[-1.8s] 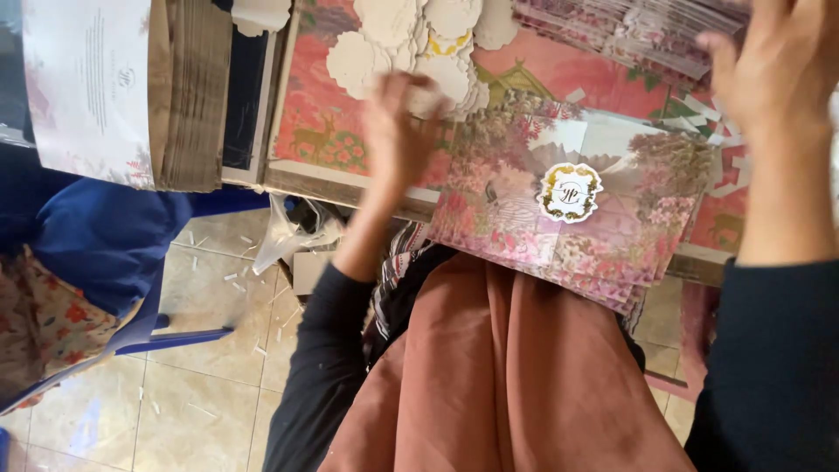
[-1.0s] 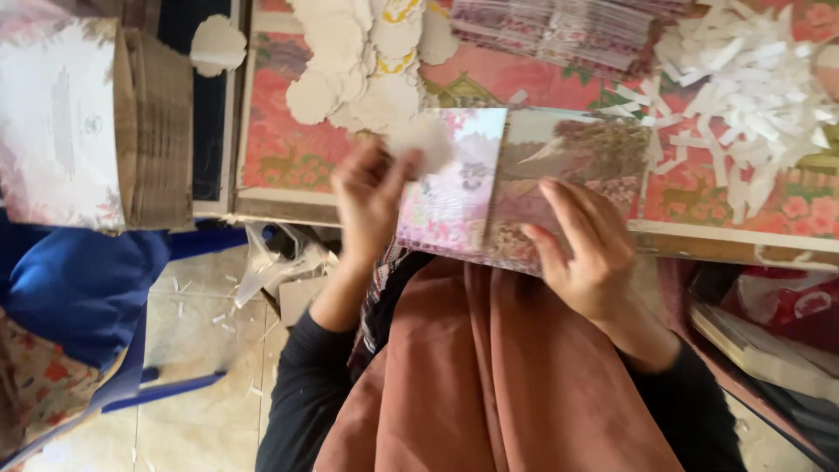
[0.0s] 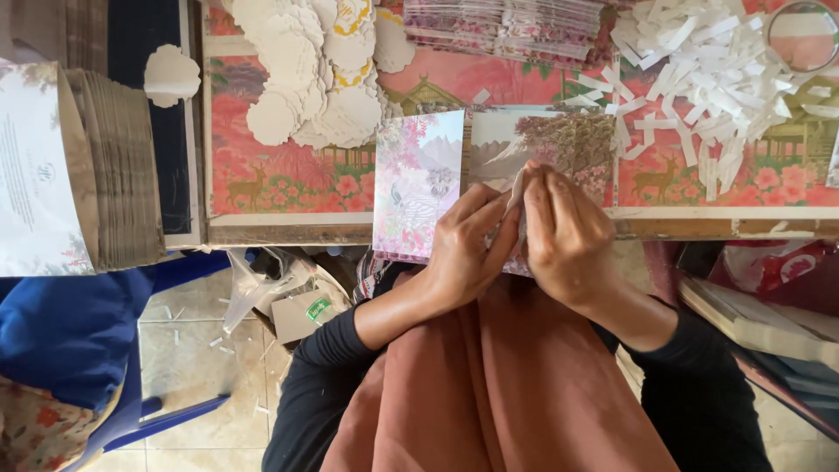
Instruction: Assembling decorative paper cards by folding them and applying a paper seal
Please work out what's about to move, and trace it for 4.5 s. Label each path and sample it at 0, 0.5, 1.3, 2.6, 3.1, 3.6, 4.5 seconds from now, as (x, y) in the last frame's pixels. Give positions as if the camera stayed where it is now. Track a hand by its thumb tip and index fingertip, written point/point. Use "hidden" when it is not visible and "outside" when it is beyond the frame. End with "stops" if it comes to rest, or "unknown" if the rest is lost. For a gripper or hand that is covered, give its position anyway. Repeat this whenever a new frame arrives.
white and gold paper seal: (516, 191) (501, 177) (483, 182) (469, 186) (480, 172) hidden hidden
floral gatefold card: hidden hidden hidden hidden (530, 8) (495, 184) (498, 188)
white and gold paper seal: hidden hidden hidden hidden hidden (251, 141) (271, 143)
left hand: (517, 211)/(508, 228) (485, 185)/(472, 216) (447, 175)/(444, 181) (451, 191)/(420, 191) (304, 114)/(246, 86) (240, 140)/(220, 139) (268, 153)/(246, 129)
right hand: (527, 176)/(529, 172) (629, 129)/(654, 88) (485, 185)/(499, 162) (519, 106)/(525, 102) (607, 32)/outside (504, 285)/(524, 208) (503, 275)/(515, 201)

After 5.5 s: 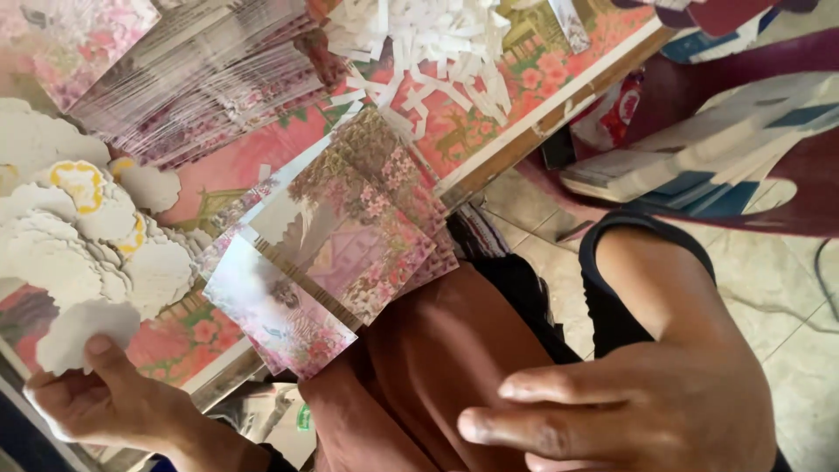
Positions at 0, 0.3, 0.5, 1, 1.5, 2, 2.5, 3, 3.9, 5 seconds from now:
stack of floral cards: (413, 216) (413, 216) (413, 216) (413, 216) (413, 216) (413, 216) (413, 216) (413, 216) (356, 259) (333, 292)
floral gatefold card: (321, 256) (321, 256) (321, 256) (321, 256) (321, 256) (320, 249) (324, 246) (324, 242) (342, 275) (317, 304)
white and gold paper seal: (87, 336) (166, 295) (287, 243) (301, 246) (275, 228) (308, 247) (302, 258) (304, 258) (342, 278) (317, 308)
left hand: (97, 339)/(82, 367) (190, 319)/(195, 320) (290, 270)/(290, 285) (316, 267)/(304, 249) (280, 250)/(273, 237) (274, 277)/(274, 274) (287, 271)/(287, 290) (294, 267)/(290, 291) (273, 314)/(212, 300) (257, 333)/(251, 357)
right hand: (641, 256)/(514, 391) outside/(519, 445) (310, 255)/(288, 239) (290, 224)/(279, 229) (331, 183)/(335, 154) (320, 232)/(324, 221) (312, 238)/(308, 232) (310, 244)/(311, 237) (383, 230)/(398, 166) (357, 162)/(359, 161)

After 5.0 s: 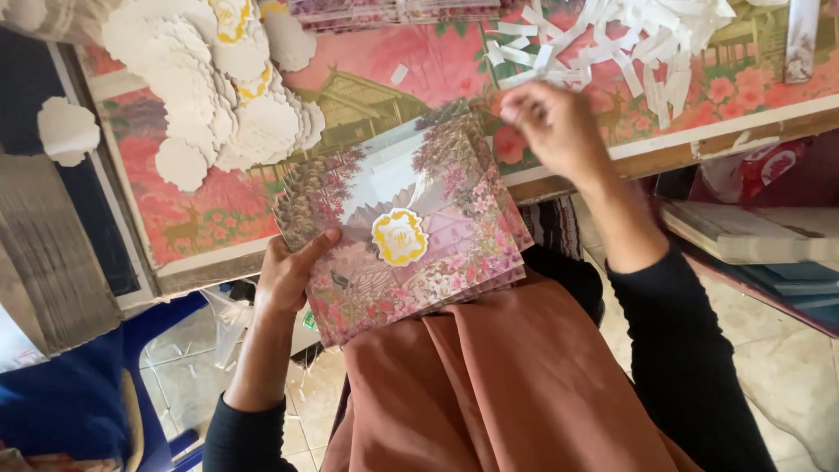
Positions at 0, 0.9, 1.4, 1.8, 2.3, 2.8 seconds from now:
stack of floral cards: (404, 226) (401, 229) (407, 220) (461, 105) (465, 127) (468, 75)
white and gold paper seal: (399, 236) (399, 240) (411, 238) (458, 157) (461, 152) (463, 148)
pile of white backing strips: (623, 39) (670, 21) outside stops
left hand: (337, 234)/(323, 253) (339, 242)/(306, 276) (340, 239)/(335, 249) (380, 166)/(322, 95) (411, 160)/(369, 120) (415, 159)/(369, 117)
right hand: (505, 109)/(505, 108) (534, 45)/(520, 2) (560, 98)/(554, 18) (542, 118)/outside (498, 157)/(539, 91) (667, 94)/(591, 20)

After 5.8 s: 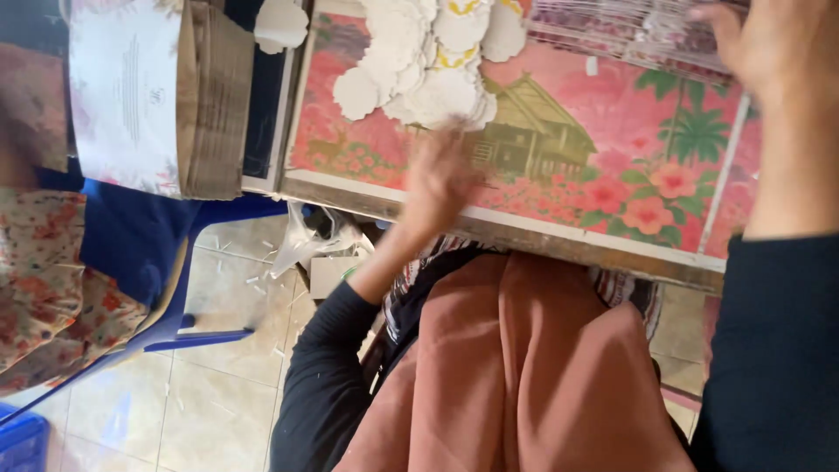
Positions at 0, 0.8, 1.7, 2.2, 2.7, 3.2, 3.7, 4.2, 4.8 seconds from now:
white and gold paper seal: hidden hidden hidden hidden hidden hidden hidden (367, 69) (434, 119)
left hand: (480, 167)/(472, 136) (570, 207)/(576, 182) (594, 196)/(584, 214) (593, 183)/(584, 204) (559, 179)/(556, 175) (567, 190)/(544, 194) (550, 181)/(520, 177) (376, 81)/(345, 51) (424, 137)/(428, 165)

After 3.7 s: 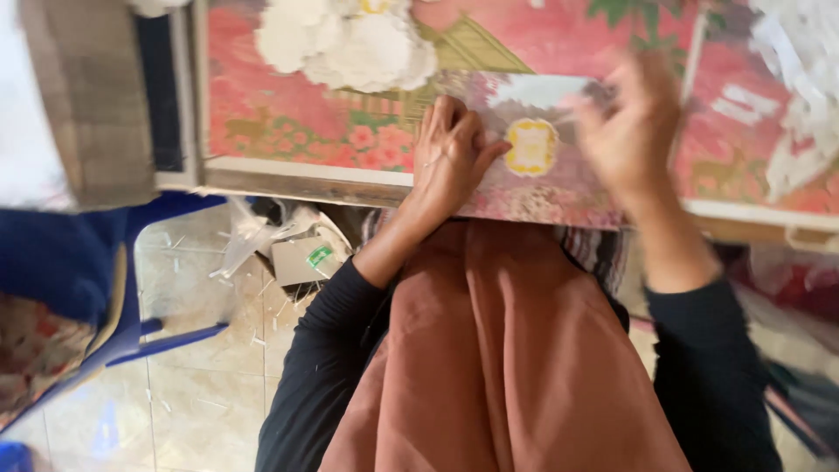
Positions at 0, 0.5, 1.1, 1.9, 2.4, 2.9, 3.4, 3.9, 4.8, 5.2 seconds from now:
white and gold paper seal: hidden (276, 27) (358, 83) (547, 123) (548, 142) (530, 164) (527, 158) (527, 156) hidden hidden
white and gold paper seal: hidden hidden hidden hidden hidden hidden hidden (303, 42) (572, 162) (598, 156)
white backing strip: hidden hidden hidden (627, 102) (660, 113) stops
left hand: (498, 139)/(466, 138) (288, 42)/(242, 8) (347, 107)/(359, 139) (544, 146)/(551, 145) (511, 151)/(507, 147) (521, 162)/(492, 174) (510, 153)/(478, 151) (322, 70)/(275, 28) (570, 174)/(545, 197) (585, 170)/(563, 194)

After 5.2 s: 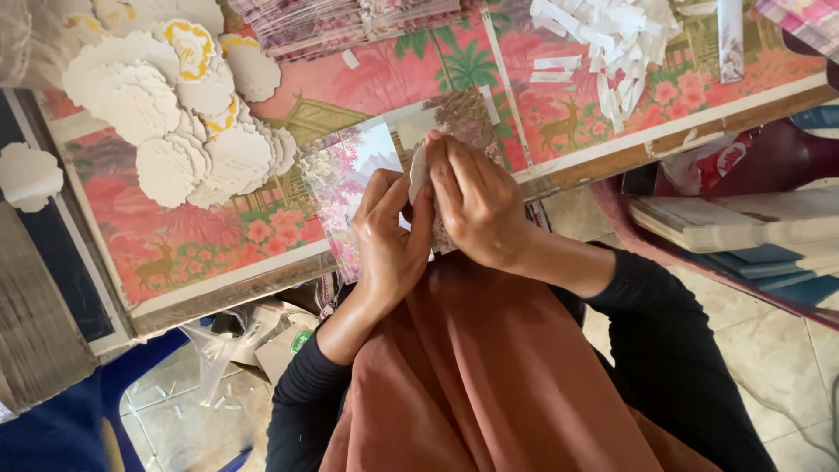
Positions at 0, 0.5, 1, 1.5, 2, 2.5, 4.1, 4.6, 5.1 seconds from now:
floral gatefold card: (406, 181) (406, 181) (412, 183) (407, 185) (407, 184) (409, 188) (397, 169) (416, 158) hidden
white and gold paper seal: (419, 172) (399, 154) (448, 161) (416, 192) (408, 197) (409, 202) (395, 164) (415, 152) hidden
floral gatefold card: hidden hidden hidden hidden hidden hidden hidden outside (434, 172)
left hand: (422, 184)/(417, 210) (401, 163)/(391, 195) (457, 255)/(404, 186) (398, 202)/(391, 211) (402, 207)/(390, 221) (432, 258)/(403, 204) (442, 239)/(417, 187) (222, 161)/(164, 134) (133, 189)/(106, 192)
right hand: (430, 159)/(430, 144) (530, 82)/(506, 72) (461, 160)/(473, 165) (433, 182)/(435, 164) (423, 186)/(426, 173) (479, 140)/(495, 118) (455, 30)/outside (483, 35)/outside (449, 264)/(452, 192)

